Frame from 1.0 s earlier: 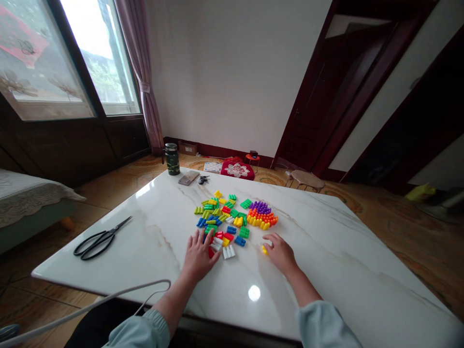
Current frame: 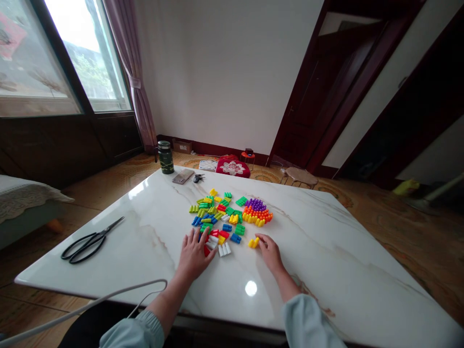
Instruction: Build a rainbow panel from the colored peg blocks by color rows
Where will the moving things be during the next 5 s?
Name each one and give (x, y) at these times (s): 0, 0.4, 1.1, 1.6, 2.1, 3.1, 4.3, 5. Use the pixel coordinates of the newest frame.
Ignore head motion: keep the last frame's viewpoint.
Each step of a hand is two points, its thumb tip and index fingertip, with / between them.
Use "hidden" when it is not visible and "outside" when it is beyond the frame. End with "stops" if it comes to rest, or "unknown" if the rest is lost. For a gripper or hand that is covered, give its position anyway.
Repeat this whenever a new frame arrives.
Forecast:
yellow three-peg block: (254, 243) (254, 243) (253, 227) (254, 223) stops
yellow three-peg block: (234, 219) (234, 219) (234, 219) (234, 219) (234, 219) (234, 219) (246, 231) (253, 244)
right hand: (260, 240)/(256, 236) (252, 248)/(258, 237) (250, 239)/(246, 233) (248, 240)/(248, 228) (248, 239)/(249, 229) (223, 240)/(218, 235) (246, 229)/(247, 227) (252, 241)/(250, 242)

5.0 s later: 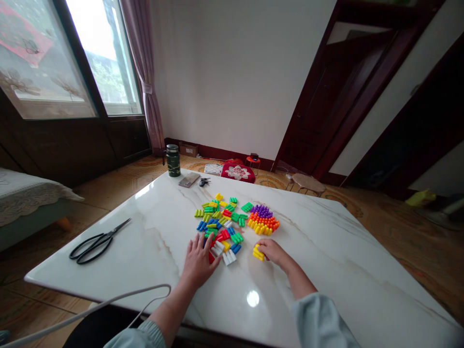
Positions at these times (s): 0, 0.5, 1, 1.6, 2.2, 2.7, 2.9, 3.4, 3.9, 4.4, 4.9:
yellow three-peg block: (258, 252) (254, 254) (251, 255) (253, 232) (253, 228) stops
yellow peg block: hidden hidden hidden hidden hidden hidden hidden hidden hidden (223, 194) (240, 226)
left hand: (218, 254)/(213, 234) (218, 254)/(213, 234) (218, 254)/(213, 234) (218, 254)/(213, 234) (218, 254)/(213, 234) (218, 255)/(213, 234) (218, 254)/(213, 234) (218, 255)/(212, 234) (218, 257)/(219, 239) (212, 207)/(218, 202) (220, 213)/(218, 211)
right hand: (257, 249)/(255, 250) (261, 239)/(262, 241) (254, 257)/(254, 252) (252, 234)/(257, 233) (249, 241)/(246, 235) (250, 242)/(247, 233) (250, 242)/(248, 232) (249, 249)/(243, 241) (248, 257)/(243, 245) stops

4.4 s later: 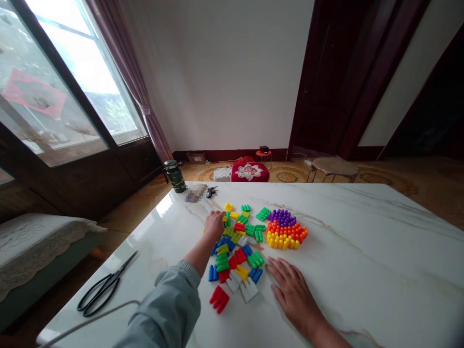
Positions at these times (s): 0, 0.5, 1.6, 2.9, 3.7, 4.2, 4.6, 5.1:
yellow peg block: (220, 217) (247, 266) stops
yellow peg block: (229, 207) (229, 207) (234, 235) (246, 282) stops
small yellow peg block: (235, 215) (235, 215) hidden (239, 227) (247, 235) (247, 235) (248, 233) (242, 249)
left hand: (221, 222)/(227, 214) (230, 230)/(229, 226) (232, 244)/(238, 233) (242, 233)/(238, 226) (242, 237)/(244, 234) (247, 242)/(247, 232) (248, 239)/(250, 231) (228, 296)/(219, 265)

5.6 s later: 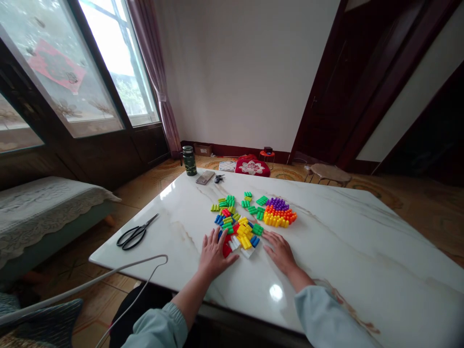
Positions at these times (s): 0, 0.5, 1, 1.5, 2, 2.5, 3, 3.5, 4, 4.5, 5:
small yellow peg block: (243, 222) (250, 226) (257, 230) (285, 244) (291, 250) (289, 249) (295, 229) (291, 225) stops
right hand: (266, 244)/(261, 236) (239, 234)/(243, 226) (257, 232)/(255, 227) (287, 247)/(285, 246) (297, 256)/(289, 245) (296, 252)/(288, 248) (294, 232)/(296, 226) (292, 229)/(294, 221) (290, 230)/(293, 222) (291, 231)/(296, 225) (249, 239)/(249, 231)

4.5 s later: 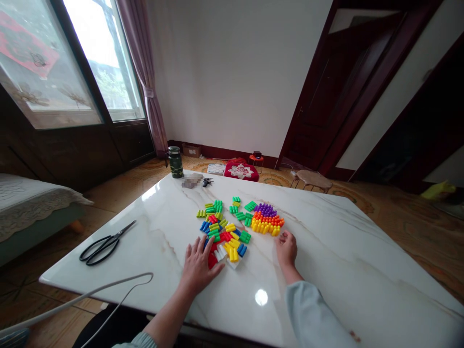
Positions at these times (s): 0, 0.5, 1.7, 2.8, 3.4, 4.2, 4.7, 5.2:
yellow peg block: (234, 244) (234, 244) hidden (270, 244) (274, 246) (271, 234) stops
yellow peg block: (233, 254) (233, 254) (227, 250) (237, 268) stops
right hand: (279, 238)/(283, 231) (236, 248)/(236, 239) (226, 260)/(224, 241) (268, 243)/(266, 247) (275, 247)/(276, 245) (270, 242)/(268, 241) (268, 243)/(267, 237) (268, 243)/(267, 237)

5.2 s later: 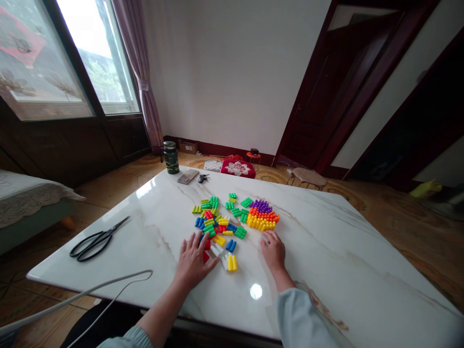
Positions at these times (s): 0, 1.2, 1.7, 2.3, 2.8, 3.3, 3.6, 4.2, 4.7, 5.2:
small yellow peg block: (223, 221) (223, 221) (223, 221) (223, 221) (220, 220) (251, 232) (265, 237) (258, 231) (259, 227) (258, 227)
right hand: (263, 238)/(262, 233) (265, 239)/(262, 242) (265, 239)/(262, 241) (255, 236)/(251, 236) (221, 226)/(219, 222) (248, 233)/(248, 231) (265, 239)/(263, 235) (256, 238)/(255, 238) (253, 241)/(252, 231) (253, 240)/(253, 231)

